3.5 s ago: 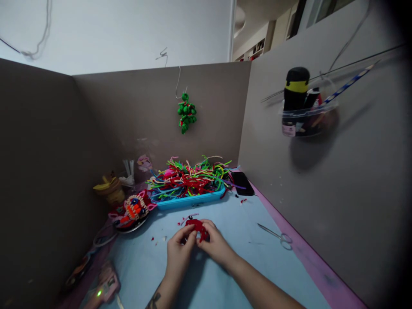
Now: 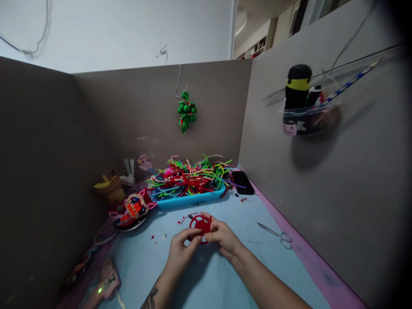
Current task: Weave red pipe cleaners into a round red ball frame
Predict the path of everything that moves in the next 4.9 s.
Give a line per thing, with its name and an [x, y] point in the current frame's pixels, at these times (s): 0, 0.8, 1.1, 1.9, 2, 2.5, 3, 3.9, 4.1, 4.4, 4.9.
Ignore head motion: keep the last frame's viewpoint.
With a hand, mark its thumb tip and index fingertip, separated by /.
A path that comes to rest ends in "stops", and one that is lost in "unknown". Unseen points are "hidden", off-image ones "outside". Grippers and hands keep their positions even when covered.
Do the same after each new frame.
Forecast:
left hand: [199, 237]/[201, 232] [197, 235]/[198, 232] [199, 236]/[198, 233] [193, 229]/[187, 224] stops
right hand: [202, 237]/[211, 235] [204, 226]/[206, 223] [207, 225]/[208, 226] [206, 221]/[205, 226] [204, 223]/[207, 230] [205, 228]/[203, 226] [203, 233]/[201, 234] [206, 234]/[200, 236] [205, 234]/[199, 237] [204, 235]/[199, 239] [201, 234]/[200, 236]

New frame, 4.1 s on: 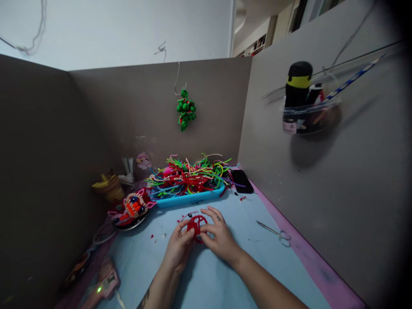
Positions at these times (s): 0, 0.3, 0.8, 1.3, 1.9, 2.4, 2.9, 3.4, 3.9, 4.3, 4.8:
right hand: [204, 233]/[199, 236] [204, 233]/[199, 237] [201, 233]/[199, 235] [197, 230]/[201, 234] [203, 224]/[204, 222] [202, 226]/[205, 233] [206, 218]/[203, 224] [202, 221]/[200, 227] [204, 227]/[198, 226] [200, 230]/[197, 228] [197, 235]/[200, 233]

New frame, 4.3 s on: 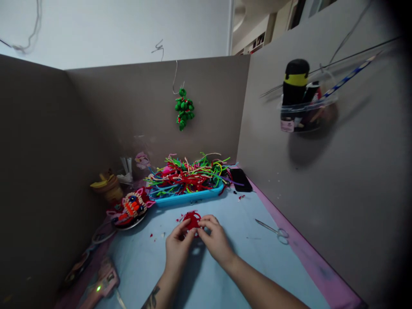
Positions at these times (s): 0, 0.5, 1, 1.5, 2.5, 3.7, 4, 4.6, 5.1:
red pipe cleaner ball frame: [192, 223] [196, 223] [197, 223] [197, 224] [201, 219] [200, 223] [198, 225] stops
left hand: [194, 228]/[190, 220] [195, 229]/[192, 219] [196, 230]/[193, 220] [196, 231]/[194, 222] [196, 229]/[192, 226] [198, 233]/[194, 228] [195, 228]/[189, 228] stops
right hand: [199, 228]/[196, 227] [196, 233]/[199, 231] [198, 229]/[201, 223] [202, 225]/[200, 221] [205, 218]/[203, 225] [199, 224]/[203, 231] stops

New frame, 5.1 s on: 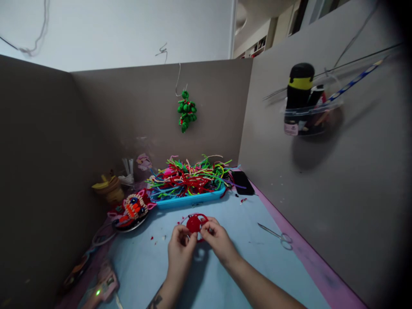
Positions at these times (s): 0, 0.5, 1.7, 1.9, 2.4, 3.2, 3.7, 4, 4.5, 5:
red pipe cleaner ball frame: [197, 227] [196, 226] [195, 223] [196, 223] [195, 225] [199, 229] [198, 228] [199, 230] [202, 235] [202, 235]
left hand: [195, 232]/[190, 233] [194, 230]/[187, 233] [195, 230]/[190, 220] [195, 230]/[191, 220] [195, 231]/[191, 220] [196, 237]/[198, 228] [197, 234]/[197, 225] [198, 236]/[199, 228] [193, 232]/[194, 225] [195, 241]/[195, 226]
right hand: [200, 229]/[202, 235] [199, 229]/[203, 235] [200, 228]/[201, 231] [200, 228]/[201, 232] [205, 224]/[206, 223] [204, 229]/[203, 233] [204, 226]/[202, 224] [203, 230]/[204, 232] [211, 215]/[209, 215] [212, 227]/[206, 221]

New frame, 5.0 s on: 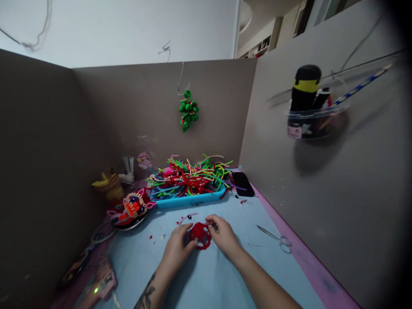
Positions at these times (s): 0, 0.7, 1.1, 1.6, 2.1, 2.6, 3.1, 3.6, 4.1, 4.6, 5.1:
red pipe cleaner ball frame: [201, 235] [200, 236] [199, 232] [198, 222] [193, 221] [195, 221] [196, 226] [193, 235] [198, 246] [196, 234] [197, 230]
left hand: [194, 241]/[194, 226] [192, 242]/[194, 246] [190, 227]/[189, 225] [196, 228]/[195, 233] [190, 225]/[190, 230] [190, 223]/[192, 225] [191, 226]/[193, 226] [187, 227]/[187, 229] [194, 231]/[192, 239] [190, 225]/[192, 227] [186, 222]/[194, 223]
right hand: [212, 228]/[206, 221] [210, 231]/[202, 228] [209, 230]/[205, 232] [208, 225]/[207, 229] [202, 233]/[197, 234] [203, 233]/[197, 237] [200, 239]/[192, 241] [210, 217]/[205, 223] [201, 227]/[207, 237] [206, 218]/[197, 229] [205, 227]/[203, 231]

